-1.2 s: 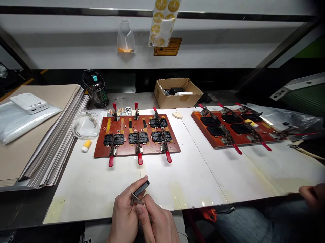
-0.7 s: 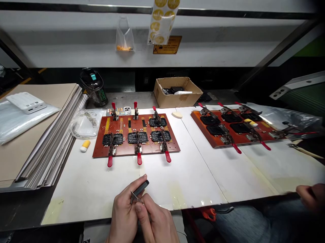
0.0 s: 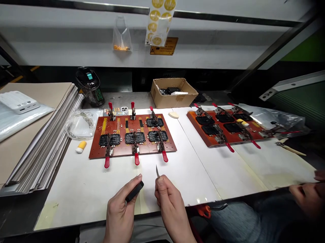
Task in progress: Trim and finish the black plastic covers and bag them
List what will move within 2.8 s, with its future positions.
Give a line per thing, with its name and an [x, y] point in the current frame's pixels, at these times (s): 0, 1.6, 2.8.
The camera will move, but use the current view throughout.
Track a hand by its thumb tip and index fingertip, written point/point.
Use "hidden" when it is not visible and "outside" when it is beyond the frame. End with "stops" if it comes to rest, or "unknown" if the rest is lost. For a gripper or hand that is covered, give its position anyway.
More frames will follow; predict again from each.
black plastic cover: [135, 192] [124, 188] [121, 194]
metal utility knife: [158, 177] [181, 176] [181, 176]
yellow and white applicator: [81, 146] [139, 213] [130, 182]
right hand: [158, 181]/[159, 195] [138, 208]/[134, 206] [130, 191]/[125, 183]

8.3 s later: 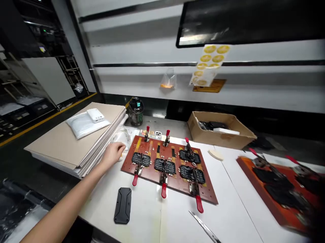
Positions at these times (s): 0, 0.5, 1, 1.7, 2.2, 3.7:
black plastic cover: [123, 205] [123, 205] [123, 205] [123, 205] [123, 205] [117, 221]
clear plastic bag: hidden [123, 138] [129, 177] [142, 226] [114, 210] [92, 190]
left hand: [125, 146]/[125, 148] [128, 139]/[125, 138] [134, 175]/[130, 182] [141, 209]/[137, 214] [102, 197]/[101, 204] [96, 194]/[92, 194]

